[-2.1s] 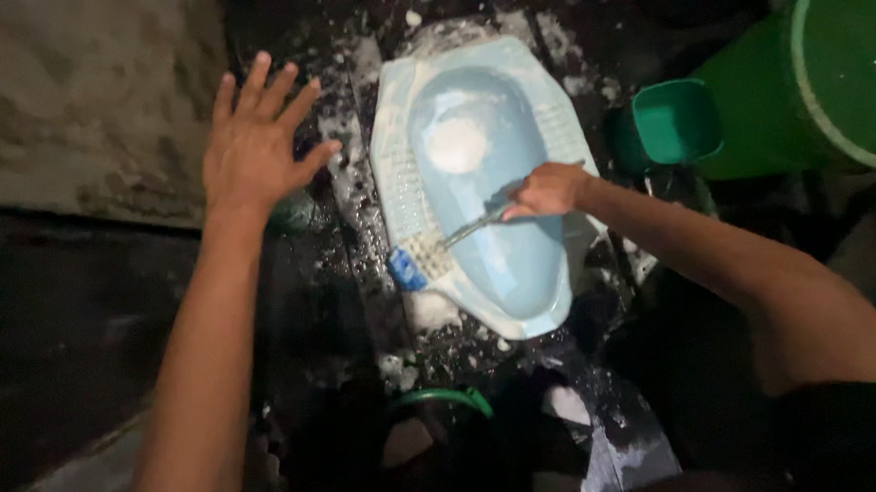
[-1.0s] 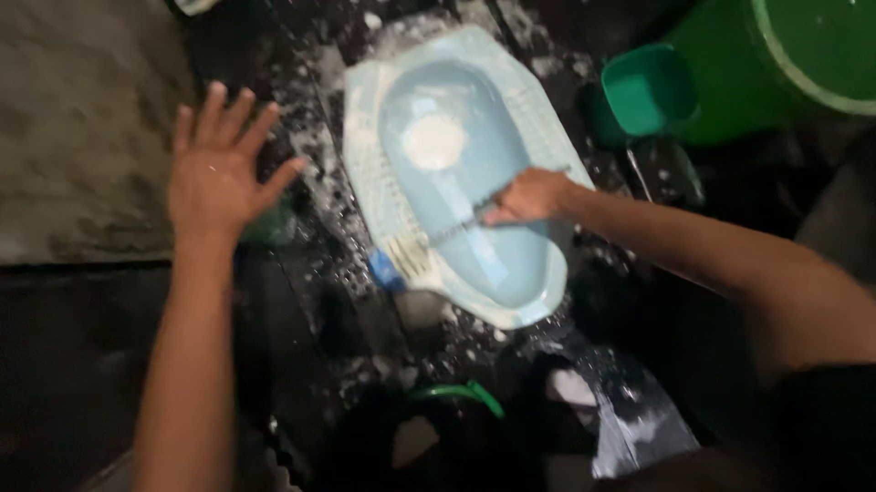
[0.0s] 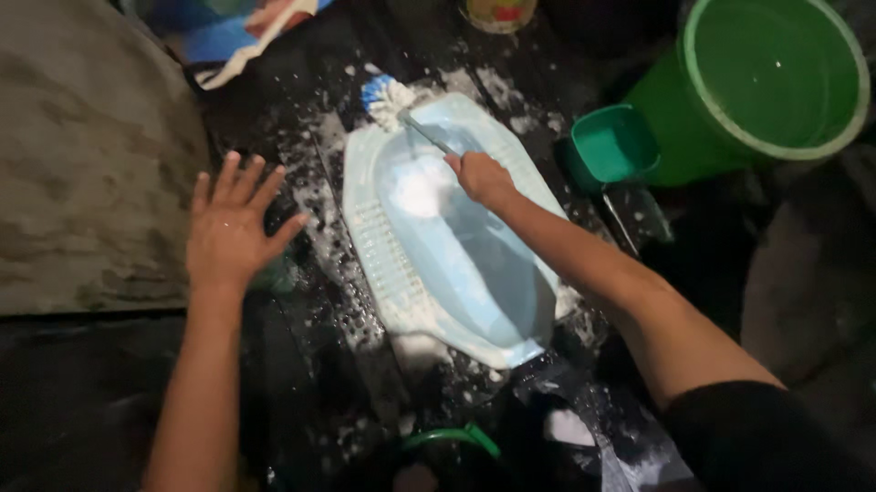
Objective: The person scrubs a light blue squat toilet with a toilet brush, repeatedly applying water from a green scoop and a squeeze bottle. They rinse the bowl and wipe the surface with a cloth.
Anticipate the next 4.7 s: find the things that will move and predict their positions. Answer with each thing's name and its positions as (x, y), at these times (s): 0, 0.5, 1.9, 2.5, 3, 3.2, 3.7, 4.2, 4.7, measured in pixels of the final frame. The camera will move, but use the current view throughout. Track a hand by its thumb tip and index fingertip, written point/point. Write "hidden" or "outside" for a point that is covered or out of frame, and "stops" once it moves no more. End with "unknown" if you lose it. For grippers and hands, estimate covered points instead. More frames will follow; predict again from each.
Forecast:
toilet brush with blue and white bristles: (428, 137) (419, 207) (455, 257) (454, 223) (453, 240) (472, 261) (412, 190) (425, 168) (411, 154)
left hand: (304, 216)/(277, 166) (308, 215)/(278, 165) (311, 213)/(281, 162) (312, 218)/(280, 169) (310, 214)/(279, 166) (308, 213)/(277, 163) (310, 222)/(287, 173) (425, 200)/(409, 193) (413, 182)/(404, 184)
right hand: (447, 158)/(465, 177) (442, 213)/(463, 216) (474, 248)/(470, 230) (482, 227)/(506, 214) (473, 233)/(489, 213) (497, 252)/(512, 228) (430, 206)/(444, 227) (435, 183)/(429, 214) (442, 239)/(438, 234)

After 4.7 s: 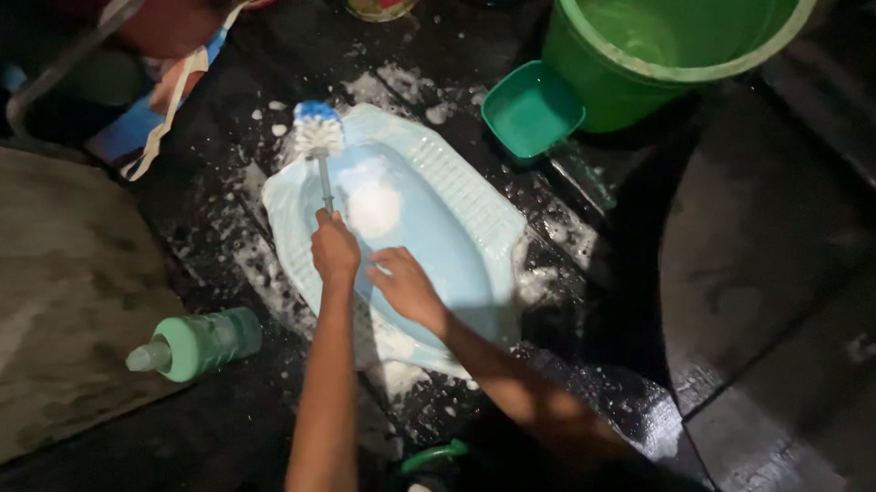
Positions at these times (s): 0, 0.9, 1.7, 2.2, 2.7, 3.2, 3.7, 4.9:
toilet brush with blue and white bristles: (326, 189) (404, 316) (409, 227) (363, 193) (386, 212) (324, 175) (318, 173) (447, 321)
left hand: (336, 217)/(332, 219) (389, 333)/(375, 332) (410, 254)/(398, 255) (355, 213)/(353, 243) (338, 203)/(330, 206) (316, 197)/(311, 215) (323, 190)/(316, 204) (408, 349)/(414, 321)
right hand: (375, 269)/(372, 263) (416, 287)/(407, 293) (424, 291)/(415, 299) (417, 276)/(402, 290) (395, 292)/(404, 241) (376, 320)/(377, 273) (383, 315)/(381, 279) (364, 341)/(362, 310)

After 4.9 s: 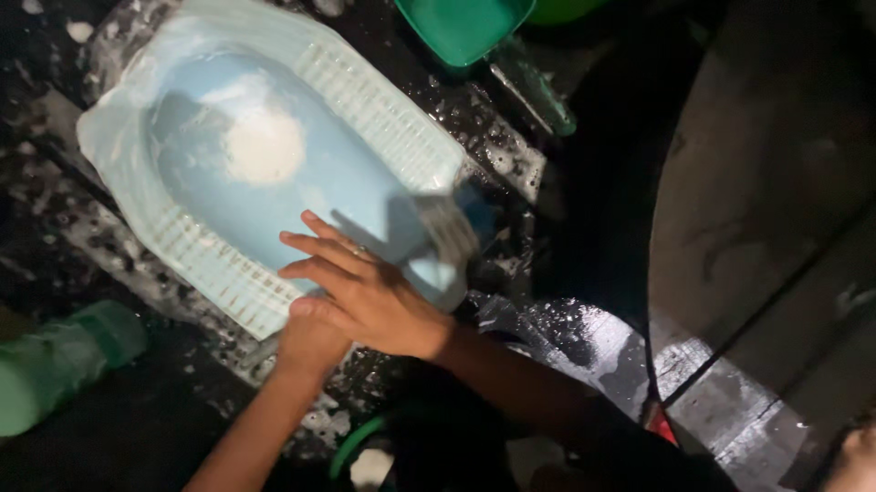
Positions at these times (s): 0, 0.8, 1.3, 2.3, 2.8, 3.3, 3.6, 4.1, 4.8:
toilet brush with blue and white bristles: (391, 265) (384, 274) (432, 280) (450, 195) (419, 193) (430, 199) (390, 159) (392, 192) (335, 159)
left hand: (352, 302)/(355, 270) (347, 308)/(349, 281) (419, 332)/(419, 306) (6, 267)/outside (14, 262)/outside outside (1, 264)/outside (10, 269)/outside (28, 273)/outside
right hand: (294, 314)/(286, 275) (301, 342)/(292, 313) (429, 307)/(417, 297) (478, 220)/(452, 188) (458, 201)/(426, 199) (438, 200)/(415, 203) (431, 164)/(382, 176) (394, 202)/(394, 177) (366, 186)/(378, 172)

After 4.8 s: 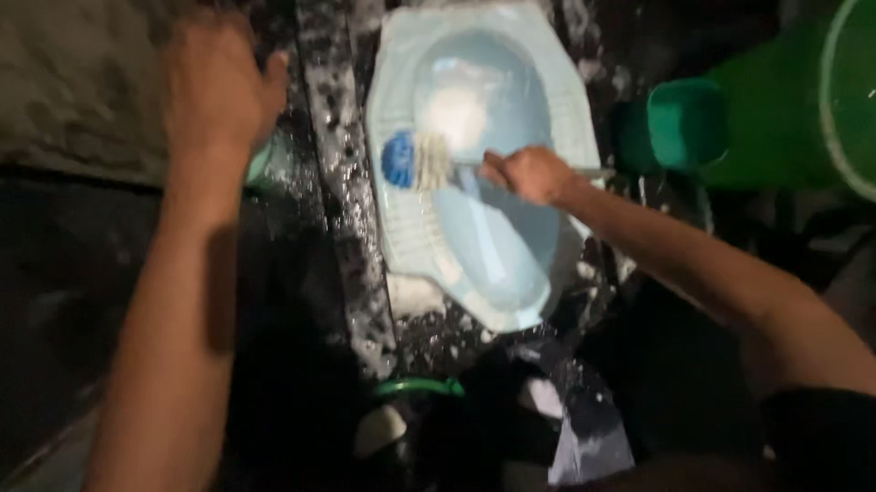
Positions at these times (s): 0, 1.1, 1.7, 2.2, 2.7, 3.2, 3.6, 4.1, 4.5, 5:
toilet brush with blue and white bristles: (479, 165) (465, 192) (492, 186) (478, 180) (460, 205) (448, 173) (489, 232) (488, 235) (474, 179) (478, 199)
left hand: (281, 72)/(247, 61) (279, 65)/(243, 59) (278, 56)/(244, 45) (282, 66)/(251, 48) (290, 58)/(255, 47) (284, 59)/(254, 48) (267, 51)/(236, 46) (262, 59)/(239, 48) (267, 64)/(243, 53) (272, 60)/(242, 51)
right hand: (490, 200)/(496, 197) (473, 214)/(472, 198) (489, 207)/(494, 188) (483, 199)/(490, 187) (456, 197)/(458, 185) (454, 195)/(462, 188) (483, 219)/(481, 194) (490, 229)/(489, 207) (481, 198)/(495, 186) (485, 206)/(486, 187)

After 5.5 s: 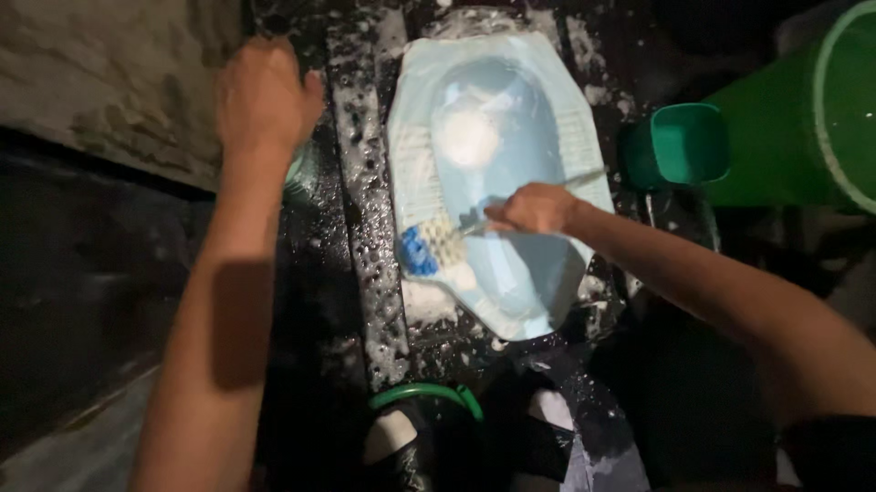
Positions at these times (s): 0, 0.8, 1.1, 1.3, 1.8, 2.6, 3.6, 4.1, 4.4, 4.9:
toilet brush with blue and white bristles: (485, 223) (467, 192) (475, 223) (493, 205) (501, 227) (492, 233) (469, 223) (472, 189) (460, 202) (459, 133)
left hand: (311, 70)/(282, 60) (313, 77)/(286, 66) (311, 75)/(283, 63) (313, 79)/(286, 72) (312, 71)/(286, 67) (308, 74)/(283, 72) (317, 70)/(292, 62) (314, 73)/(291, 74) (318, 69)/(295, 66) (277, 66)/(254, 70)
right hand: (487, 206)/(489, 192) (468, 200)/(469, 188) (473, 233)/(472, 218) (502, 229)/(503, 213) (505, 235)/(520, 229) (495, 243)/(504, 231) (474, 223)/(477, 206) (471, 195)/(485, 179) (468, 212)/(461, 190) (456, 133)/(474, 150)

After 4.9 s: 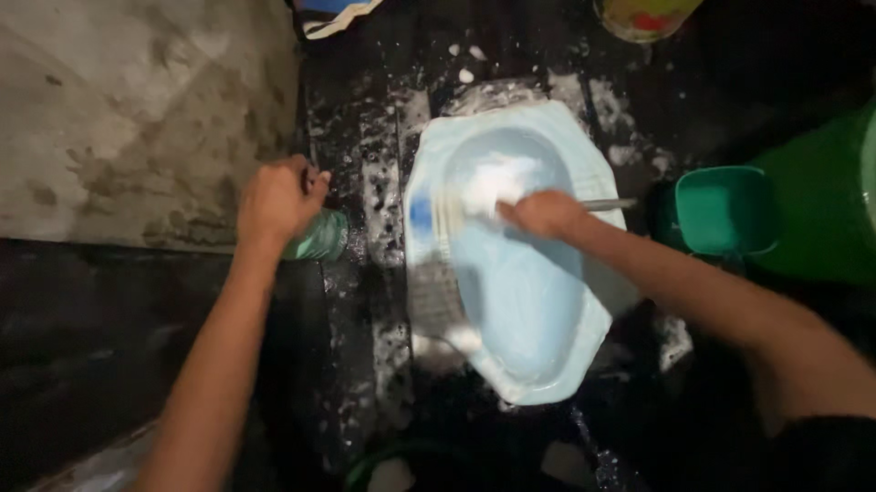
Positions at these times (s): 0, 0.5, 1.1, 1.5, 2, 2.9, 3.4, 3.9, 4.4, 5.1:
toilet brush with blue and white bristles: (504, 209) (476, 227) (504, 210) (463, 195) (468, 219) (549, 200) (541, 235) (562, 272) (568, 279) (563, 281)
left hand: (327, 179)/(311, 182) (335, 172)/(321, 176) (463, 263)/(449, 261) (457, 201)/(461, 204) (455, 219)/(446, 221) (530, 238)/(545, 212) (525, 249)/(524, 243) (552, 261)/(550, 253) (559, 266)/(556, 259) (548, 222)/(539, 220)
right hand: (499, 211)/(520, 223) (483, 211)/(488, 214) (504, 214)/(512, 214) (464, 195)/(447, 208) (646, 142)/(649, 150) (649, 185)/(660, 207) (667, 179)/(684, 203) (669, 183)/(686, 196) (671, 184)/(663, 160) (706, 155)/(703, 149)

